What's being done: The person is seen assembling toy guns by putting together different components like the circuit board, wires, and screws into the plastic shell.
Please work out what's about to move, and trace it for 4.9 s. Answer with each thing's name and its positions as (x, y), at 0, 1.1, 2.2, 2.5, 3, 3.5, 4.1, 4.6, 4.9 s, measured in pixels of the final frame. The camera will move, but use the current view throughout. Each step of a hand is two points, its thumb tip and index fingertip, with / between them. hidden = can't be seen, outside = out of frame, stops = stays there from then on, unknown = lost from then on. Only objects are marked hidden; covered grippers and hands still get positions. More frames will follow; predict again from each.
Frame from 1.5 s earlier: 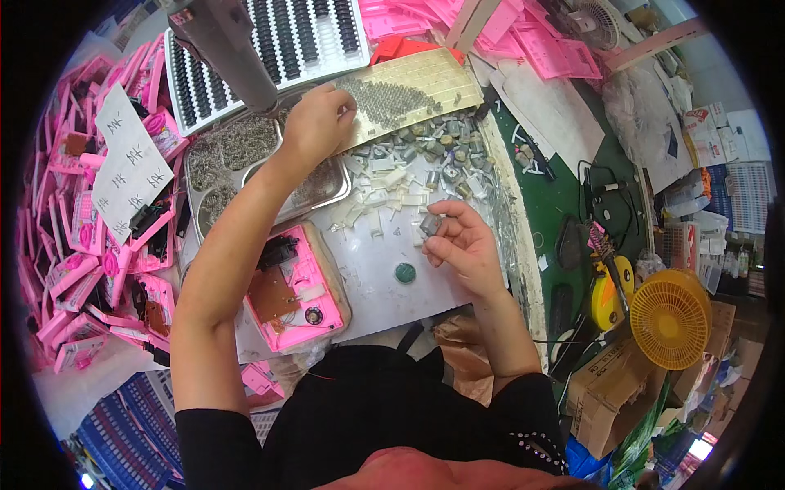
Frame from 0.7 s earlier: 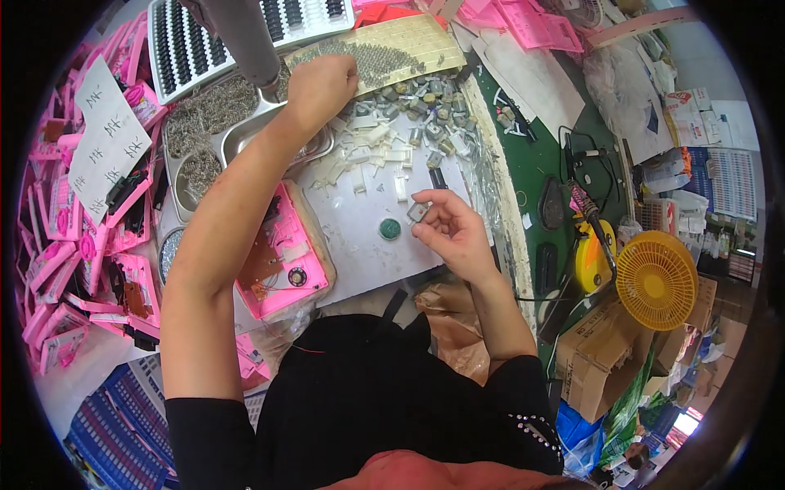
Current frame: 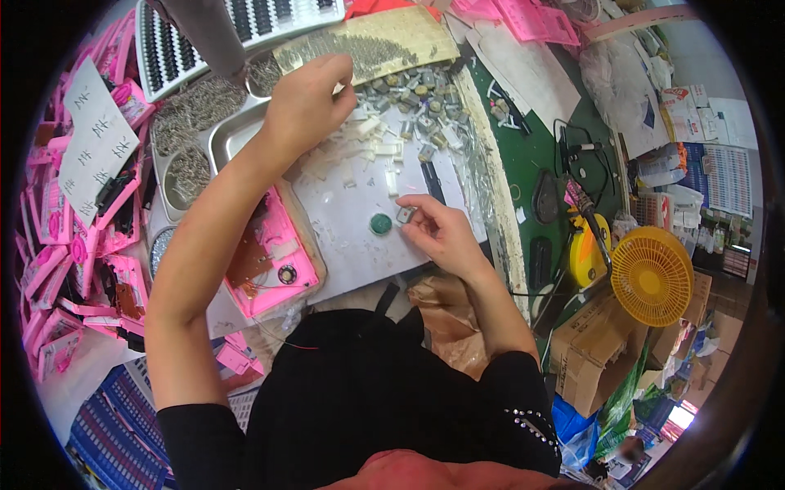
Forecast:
small silver motor: (406, 214) (392, 220) (347, 269) (349, 270) (349, 278) (318, 295) (302, 287) (320, 271) (320, 245)
tiny gray gear: (339, 86) hidden (337, 283) (339, 281) (332, 286) (311, 294) (295, 291) hidden hidden
left hand: (346, 88)/(342, 81) (313, 301)/(315, 295) (335, 286)/(325, 277) (336, 283)/(326, 276) (331, 290)/(321, 282) (309, 301)/(301, 296) (288, 298)/(283, 291) (274, 236)/(263, 228) (259, 245)/(251, 242)
right hand: (406, 230)/(401, 205) (397, 230)/(387, 208) (359, 272)/(335, 253) (360, 272)/(336, 256) (346, 290)/(339, 250) (328, 308)/(316, 293) (319, 291)/(302, 284) (334, 274)/(320, 264) (329, 255)/(317, 239)

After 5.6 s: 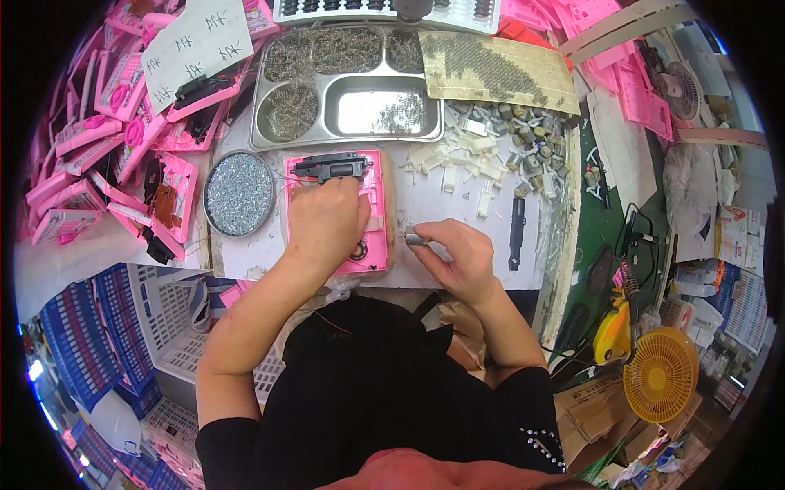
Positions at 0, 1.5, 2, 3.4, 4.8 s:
small silver motor: (415, 236) (412, 238) (397, 207) (375, 196) (372, 194)
left hand: (362, 198)/(349, 193) (365, 196)/(356, 193) (336, 246)/(337, 236) (352, 245)/(352, 235) (347, 248)/(345, 240)
right hand: (413, 245)/(420, 230) (411, 248)/(413, 232) (392, 216)/(400, 194) (379, 207)/(383, 189) (359, 215)/(357, 204)

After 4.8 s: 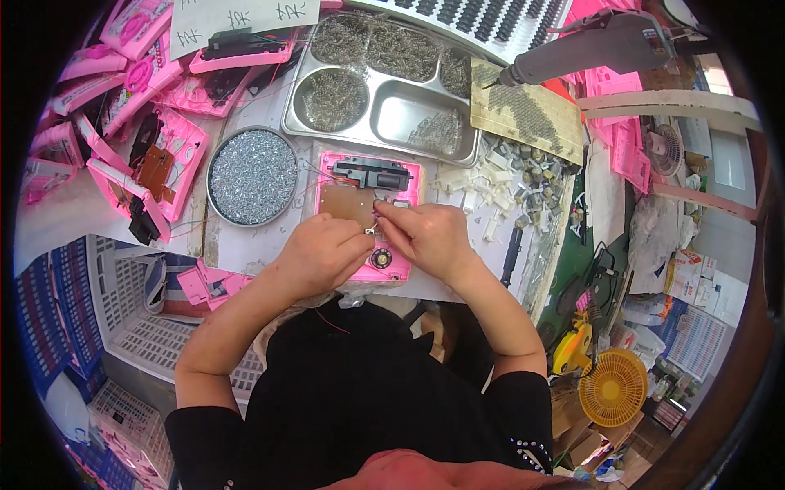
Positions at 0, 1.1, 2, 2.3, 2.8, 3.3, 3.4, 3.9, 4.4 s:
thin yellow wire: hidden hidden hidden hidden (368, 181) (342, 190) (348, 192) (368, 189) (369, 189)
left hand: (365, 255)/(366, 246) (373, 239)/(383, 222) (323, 192)/(319, 185) (351, 209)/(354, 199) (363, 189)/(366, 178) (343, 188)/(345, 181) (339, 188)/(342, 181) (337, 200)/(336, 193) (328, 185)/(319, 175)
right hand: (383, 223)/(381, 211) (393, 240)/(399, 234) (418, 220)/(421, 213) (365, 198)/(365, 190) (375, 185)/(386, 180) (369, 201)/(366, 180) (363, 197)/(360, 183) (389, 198)/(393, 191) (388, 198)/(390, 189)

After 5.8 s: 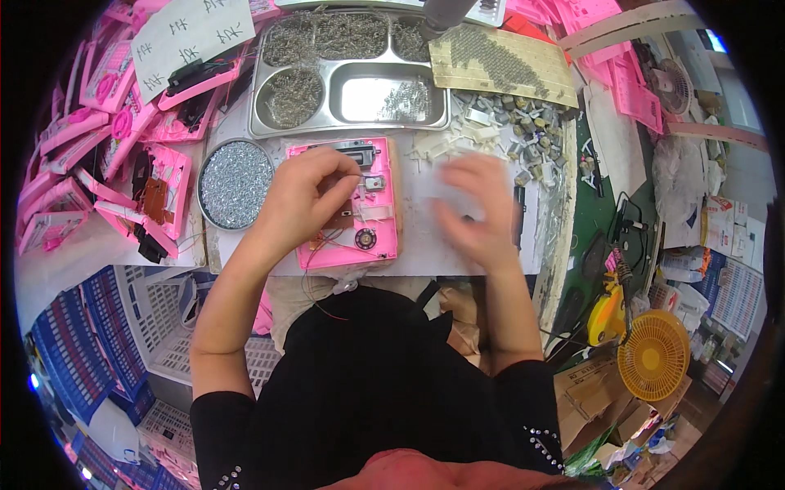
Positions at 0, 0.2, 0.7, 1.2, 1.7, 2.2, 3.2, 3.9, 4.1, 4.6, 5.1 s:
black soldering iron: (622, 272) (622, 272) (627, 323) (478, 236) (455, 226) (456, 227) (461, 215) (458, 215) (465, 215) (480, 213) (429, 181)
thin yellow wire: (361, 175) hidden hidden hidden (382, 192) (382, 192) hidden hidden hidden (344, 185) hidden
left hand: (354, 181)/(356, 177) (347, 191)/(352, 183) (363, 190)/(359, 185) (373, 197)/(367, 192) (371, 198)/(372, 188) (371, 198)/(372, 188) (378, 188)/(373, 185) (379, 188)/(374, 183) (379, 188)/(373, 182) (305, 204)/(296, 179) (344, 182)/(341, 177)
right hand: (449, 198)/(456, 184) (597, 275)/(600, 267) (633, 319)/(631, 321) (456, 257)/(474, 242) (428, 245)/(446, 229) (431, 246)/(447, 229) (434, 235)/(450, 219) (431, 235)/(447, 220) (437, 234)/(454, 218) (461, 229)/(478, 214) (412, 204)/(429, 173)

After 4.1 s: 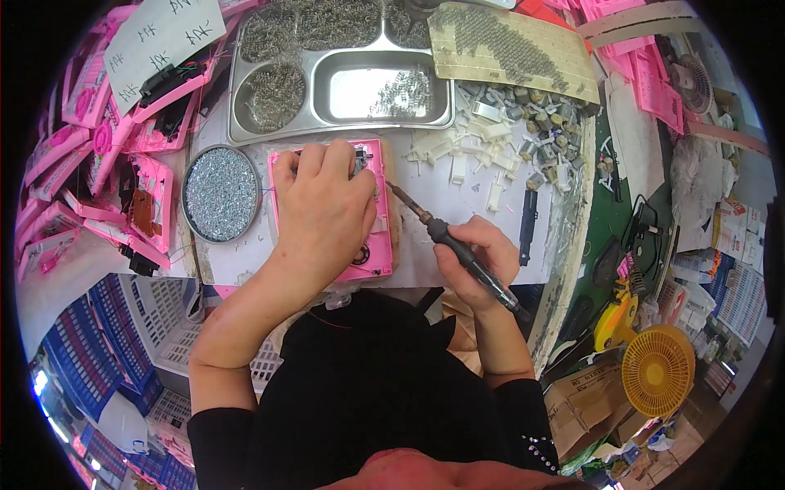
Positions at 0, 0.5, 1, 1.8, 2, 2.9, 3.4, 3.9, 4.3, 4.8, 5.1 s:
black soldering iron: (455, 246) (477, 241) (424, 208) (359, 179) (360, 179) (390, 201) (416, 244) (400, 247) (397, 246) (400, 243) (396, 238)
left hand: (366, 196)/(359, 190) (287, 215)/(275, 191) (326, 191)/(323, 187) (326, 189)/(324, 183) (326, 189)/(323, 184) (320, 193)/(317, 191) (327, 195)/(320, 195) (326, 193)/(317, 193) (326, 192)/(316, 194) stops
right hand: (431, 246)/(450, 230) (458, 242)/(477, 225) (400, 218)/(419, 183) (339, 187)/(343, 144) (339, 187)/(342, 143) (370, 206)/(379, 175) (405, 247)/(420, 226) (394, 245)/(396, 231) (391, 244)/(391, 230) (394, 241)/(395, 227) (392, 236)/(390, 225)

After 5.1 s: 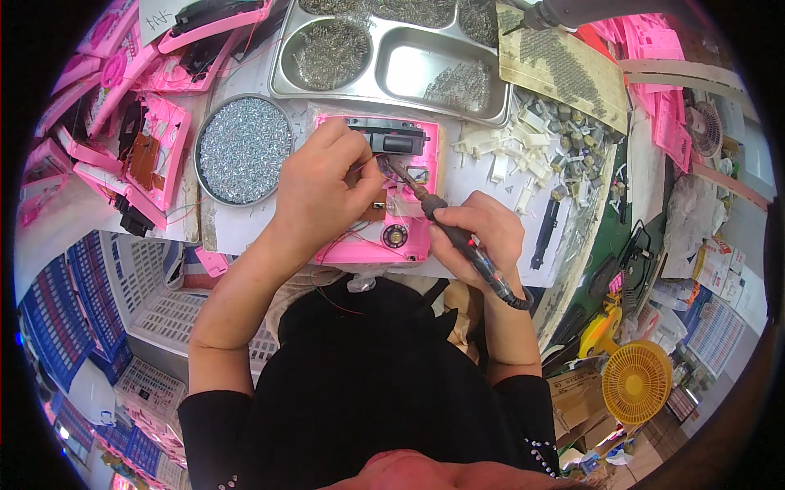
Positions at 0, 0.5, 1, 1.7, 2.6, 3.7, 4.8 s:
black soldering iron: (451, 227) (453, 226) (457, 230) (512, 247) (485, 285) (484, 284) (503, 281)
thin purple wire: (377, 157) (377, 157) (377, 156) (356, 158) stops
left hand: (367, 161)/(361, 162) (369, 163)/(362, 163) (367, 162)/(362, 163) (388, 222)/(393, 212) (389, 218)/(392, 209) (382, 220)/(391, 213) (382, 225)/(390, 219)
right hand: (433, 224)/(440, 213) (433, 222)/(442, 210) (435, 228)/(447, 213) (491, 245)/(512, 234) (464, 286)/(476, 274) (463, 286)/(474, 272) (486, 287)/(499, 269)

